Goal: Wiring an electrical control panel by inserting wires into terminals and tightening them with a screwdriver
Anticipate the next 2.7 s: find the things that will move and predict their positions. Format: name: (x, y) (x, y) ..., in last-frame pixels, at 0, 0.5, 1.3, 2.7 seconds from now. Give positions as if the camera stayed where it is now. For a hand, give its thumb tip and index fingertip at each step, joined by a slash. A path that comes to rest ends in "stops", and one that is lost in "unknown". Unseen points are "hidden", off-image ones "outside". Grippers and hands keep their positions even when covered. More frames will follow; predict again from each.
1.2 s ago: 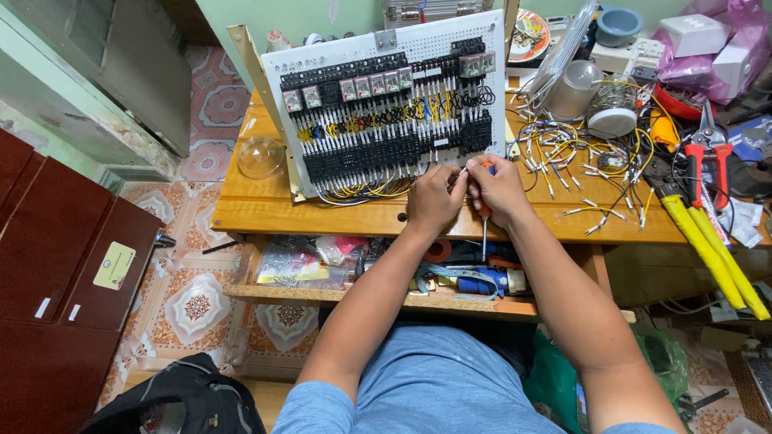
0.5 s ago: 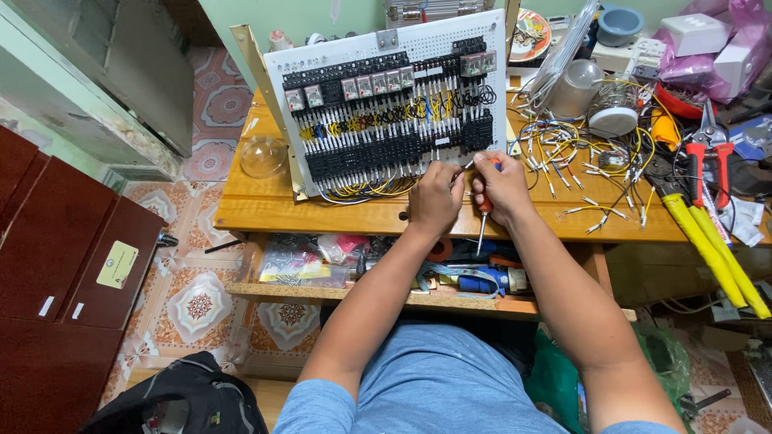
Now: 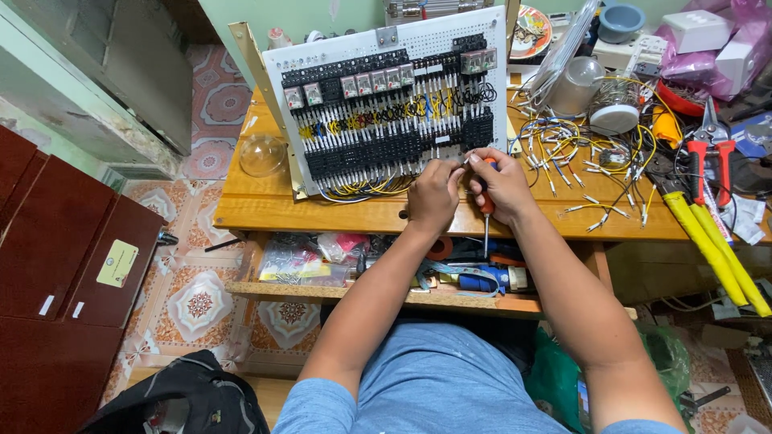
thin black wire with white ferrule: (461, 168) (459, 175) (445, 171) (450, 180)
left hand: (463, 170)/(457, 167) (459, 181)/(455, 176) (428, 177)/(423, 174) (440, 184)/(430, 181)

